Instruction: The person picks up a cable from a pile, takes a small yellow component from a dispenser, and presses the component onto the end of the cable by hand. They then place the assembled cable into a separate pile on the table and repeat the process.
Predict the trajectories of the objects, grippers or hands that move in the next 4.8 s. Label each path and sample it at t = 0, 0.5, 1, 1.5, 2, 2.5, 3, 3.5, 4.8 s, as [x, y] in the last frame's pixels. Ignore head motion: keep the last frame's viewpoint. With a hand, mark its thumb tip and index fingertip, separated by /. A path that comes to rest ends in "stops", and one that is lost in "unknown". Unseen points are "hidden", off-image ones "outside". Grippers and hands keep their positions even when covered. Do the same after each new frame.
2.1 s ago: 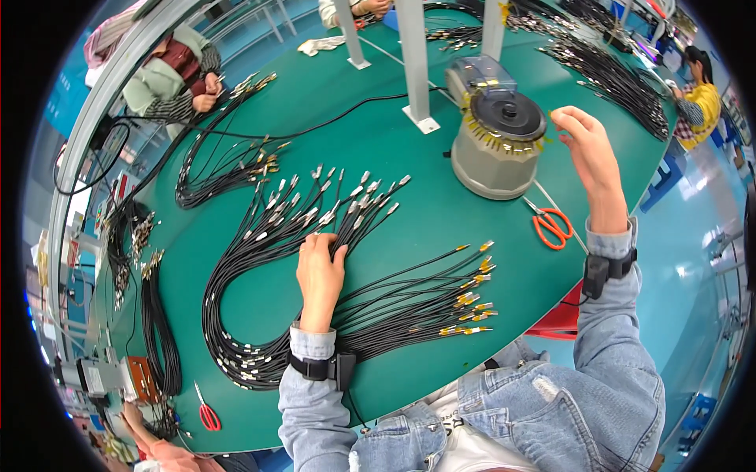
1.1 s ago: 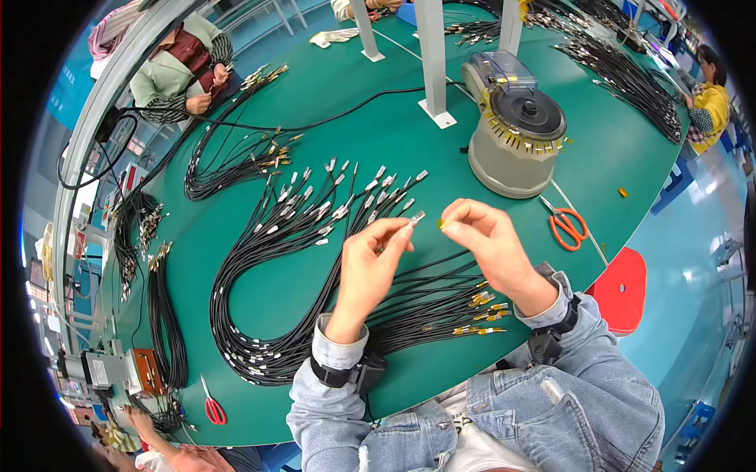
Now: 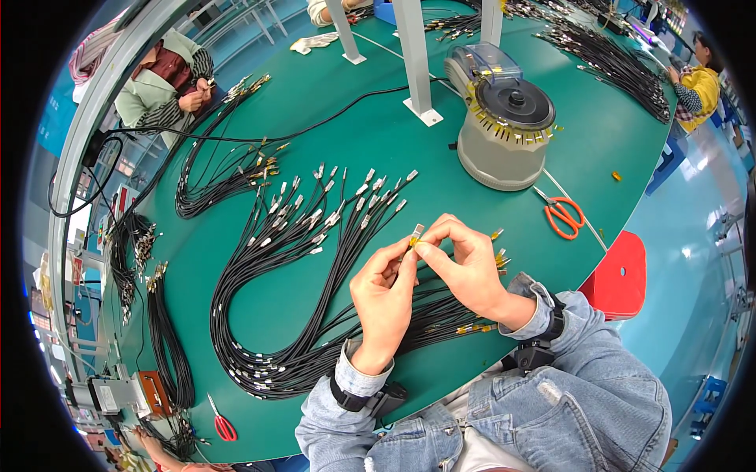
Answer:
left hand: [414, 252]/[412, 238] [415, 254]/[413, 239] [402, 245]/[409, 258] [388, 241]/[395, 251] [396, 246]/[397, 247] [406, 261]/[400, 242] [406, 261]/[406, 259] [405, 260]/[405, 257] [396, 256]/[411, 264]
right hand: [421, 251]/[422, 249] [422, 249]/[425, 250] [418, 258]/[420, 256] [416, 256]/[412, 248] [420, 253]/[419, 254] [420, 254]/[418, 254] [418, 256]/[417, 256] [418, 257]/[419, 256] [416, 255]/[404, 247]

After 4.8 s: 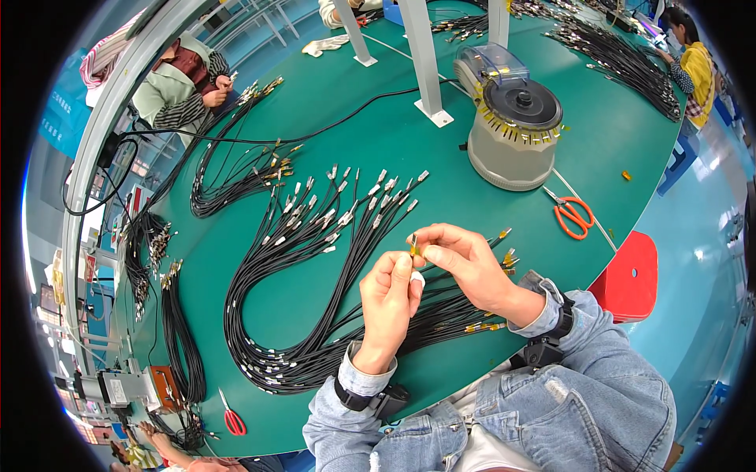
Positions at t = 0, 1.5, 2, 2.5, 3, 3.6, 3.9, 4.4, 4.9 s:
black cable with metal connector: [412, 260] [414, 264] [416, 256] [435, 260] [444, 257] [444, 257] [444, 257] hidden hidden
small yellow tape piece: [415, 250] [418, 256] [419, 246] [441, 253] [450, 251] [450, 251] [450, 251] hidden hidden
black cable with metal connector: hidden hidden hidden hidden hidden [350, 235] [377, 241] [363, 240] [395, 257]
small yellow tape piece: hidden hidden hidden hidden [557, 128] [534, 136] [443, 222] [424, 237] [398, 250]
left hand: [406, 254]/[421, 263] [409, 256]/[425, 279] [421, 258]/[421, 264] [437, 266]/[433, 262] [415, 255]/[408, 245] [367, 246]/[359, 245] [374, 244]/[370, 247] [365, 250]/[367, 244] [400, 260]/[399, 247]
right hand: [425, 254]/[414, 246] [420, 250]/[414, 255] [433, 234]/[417, 239] [463, 215]/[453, 200] [561, 124]/[558, 129] [544, 140]/[539, 144] [455, 224]/[456, 229] [433, 247]/[436, 249] [408, 259]/[411, 257]

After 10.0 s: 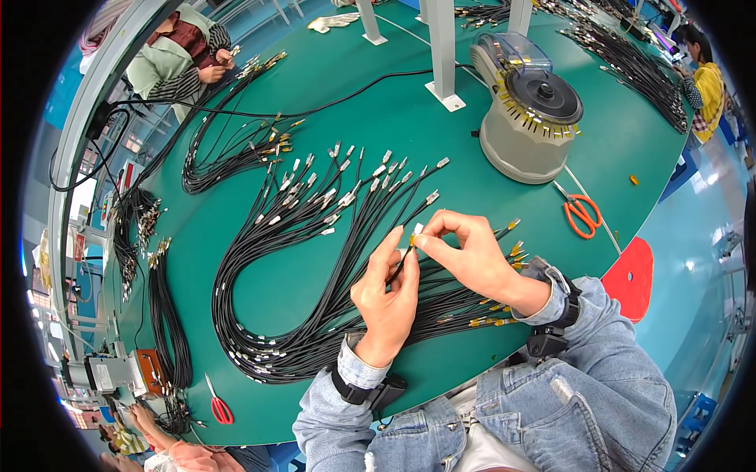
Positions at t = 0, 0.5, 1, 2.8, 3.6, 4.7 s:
left hand: [411, 255]/[396, 229] [412, 253]/[407, 233] [410, 254]/[406, 232] [399, 249]/[398, 242] [404, 252]/[405, 253] [407, 252]/[399, 237]

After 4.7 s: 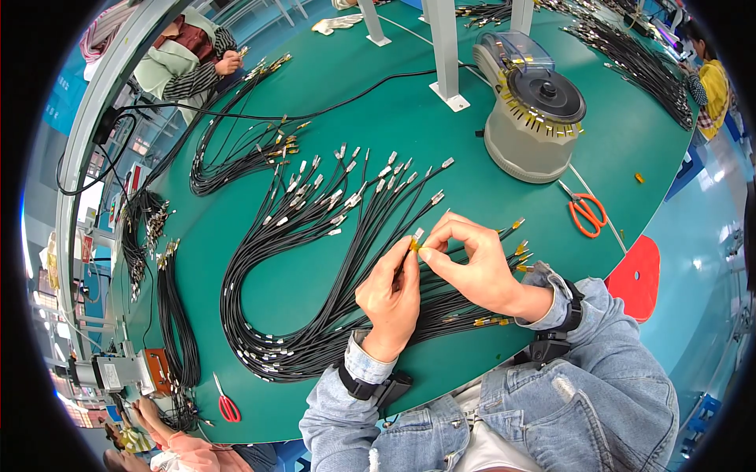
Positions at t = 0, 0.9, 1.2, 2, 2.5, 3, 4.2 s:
black cable with metal connector: [409, 253] [406, 258] [403, 251] [391, 251] [399, 250] [433, 217] [433, 217]
small yellow tape piece: [415, 245] [410, 249] [404, 242] [389, 242] [401, 242] [440, 206] [440, 206]
bundle of black cables with yellow-taped ends: [439, 306] [439, 306] [439, 306] hidden hidden [430, 309] [485, 276]
left hand: [412, 252]/[404, 238] [404, 257]/[409, 245] [401, 254]/[410, 251] [375, 257]/[396, 267] [387, 260]/[407, 277] [409, 322]/[397, 281] [450, 269]/[436, 235]

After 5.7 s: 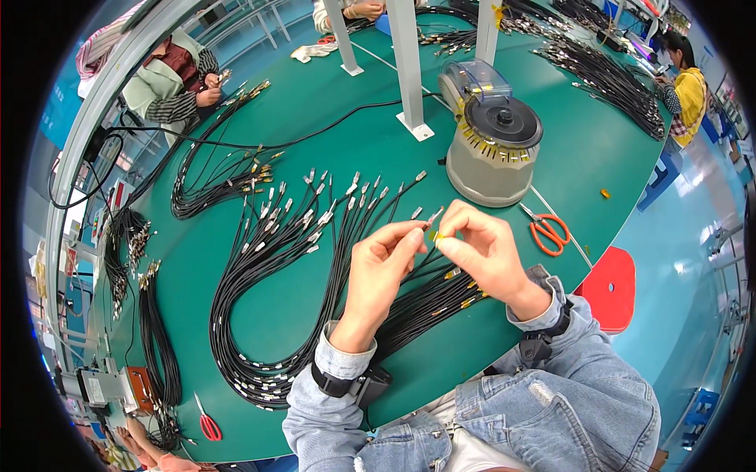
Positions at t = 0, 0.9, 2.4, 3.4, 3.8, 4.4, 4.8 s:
black cable with metal connector: [423, 228] [428, 239] [419, 239] [421, 242] stops
left hand: [417, 234]/[426, 230] [428, 247]/[426, 235] [425, 244]/[418, 221] [424, 243]/[430, 242] [422, 245]/[429, 246] [412, 240]/[434, 255] [416, 241]/[437, 262]
right hand: [445, 245]/[444, 245] [441, 238]/[444, 239] [438, 241]/[437, 240] [435, 243]/[434, 243] [436, 243]/[437, 244] [437, 237]/[429, 229] [434, 239]/[426, 239]

